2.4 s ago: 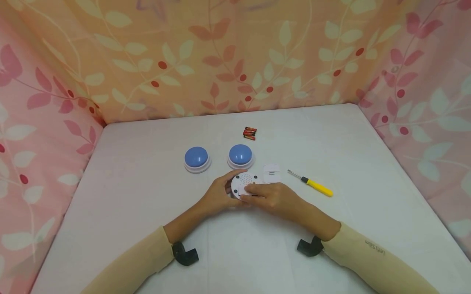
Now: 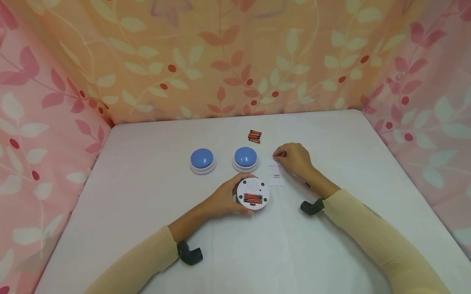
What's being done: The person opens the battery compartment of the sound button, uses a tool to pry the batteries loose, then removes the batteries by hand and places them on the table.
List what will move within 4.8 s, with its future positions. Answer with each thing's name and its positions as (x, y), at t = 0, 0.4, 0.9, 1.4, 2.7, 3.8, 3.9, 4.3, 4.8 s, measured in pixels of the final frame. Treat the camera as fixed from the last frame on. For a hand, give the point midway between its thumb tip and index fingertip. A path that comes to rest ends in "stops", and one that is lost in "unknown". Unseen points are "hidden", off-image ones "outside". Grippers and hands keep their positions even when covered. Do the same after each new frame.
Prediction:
yellow-handled screwdriver: (316, 186) (316, 186) (314, 185) (307, 180) (282, 183) (286, 181) stops
left hand: (253, 196) (253, 194) (254, 195) (253, 194) (253, 192) (251, 190) (251, 190) (251, 190) (249, 187)
right hand: (274, 157) (290, 157) (312, 190) (310, 184) (280, 188) (284, 184) stops

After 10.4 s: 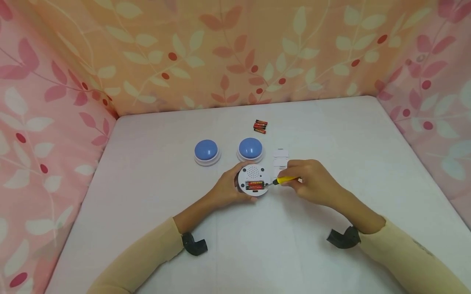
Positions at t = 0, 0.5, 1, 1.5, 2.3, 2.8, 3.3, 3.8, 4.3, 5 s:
yellow-handled screwdriver: (283, 180) (289, 178) (292, 177) (286, 183) (281, 188) (285, 187) (302, 178) (324, 158) (317, 167) (307, 169)
right hand: (281, 183) (285, 180) (289, 181) (283, 187) (279, 194) (283, 193) (302, 180) (326, 158) (322, 171) (318, 169)

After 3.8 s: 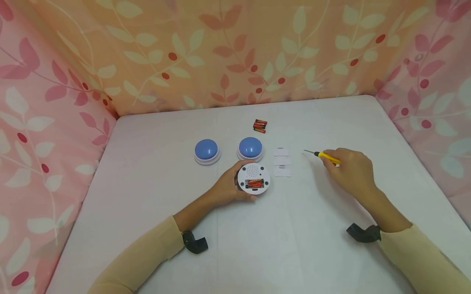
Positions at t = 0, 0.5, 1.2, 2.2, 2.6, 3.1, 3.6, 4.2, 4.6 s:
yellow-handled screwdriver: (323, 155) (316, 164) (307, 166) stops
red and black battery: (255, 181) (255, 181) (255, 181) (255, 181) (255, 182) (255, 182) (269, 159) (263, 132) (261, 132)
right hand: (325, 157) (321, 169) (317, 168) (269, 180) (262, 184) (261, 185) (276, 163) (268, 134) (264, 133)

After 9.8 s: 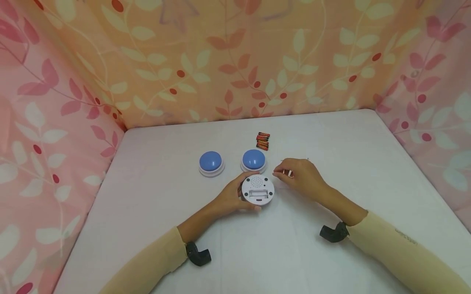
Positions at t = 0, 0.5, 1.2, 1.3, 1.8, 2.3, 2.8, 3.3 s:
pink and white sound button: (258, 189) (259, 191) (266, 188) (268, 186) (270, 194) (263, 193) (258, 189) (256, 189)
left hand: (258, 191) (260, 190) (258, 179) (259, 180) (267, 194) (264, 194) (259, 191) (257, 192)
right hand: (274, 176) (272, 195) (276, 193) (278, 192) (278, 196) (274, 191) (265, 191) (262, 191)

